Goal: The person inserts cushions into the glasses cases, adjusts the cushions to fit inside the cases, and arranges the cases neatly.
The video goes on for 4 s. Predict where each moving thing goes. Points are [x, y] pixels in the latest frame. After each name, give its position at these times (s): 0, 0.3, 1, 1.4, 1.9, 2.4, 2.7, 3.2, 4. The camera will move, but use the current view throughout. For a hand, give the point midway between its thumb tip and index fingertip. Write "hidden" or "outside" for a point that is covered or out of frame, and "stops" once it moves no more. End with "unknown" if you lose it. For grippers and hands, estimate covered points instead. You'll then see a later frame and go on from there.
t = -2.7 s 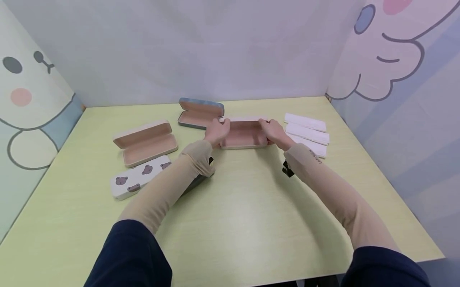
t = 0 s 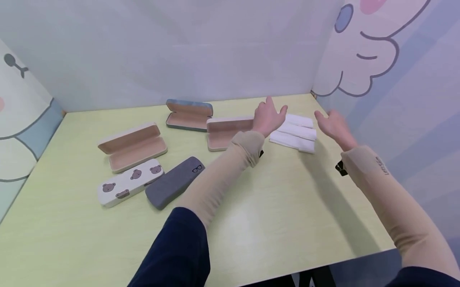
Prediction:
white folded cloth cushion: [292, 143] [292, 143] [292, 143] [292, 143] [294, 142] [294, 143] [296, 140] [295, 128] [276, 117]
left hand: [280, 101] [281, 114] [278, 131] [275, 134] [273, 135] [275, 134] [278, 129] [275, 117] [253, 112]
right hand: [327, 108] [327, 116] [320, 143] [317, 147] [315, 147] [318, 147] [321, 143] [321, 132] [303, 115]

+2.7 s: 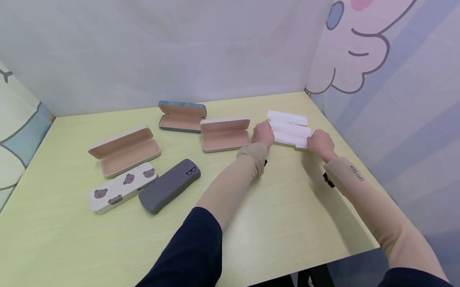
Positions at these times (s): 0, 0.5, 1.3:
white folded cloth cushion: [290, 139] [289, 128] [270, 117]
left hand: [272, 128] [269, 117] [247, 112]
right hand: [315, 141] [314, 130] [297, 113]

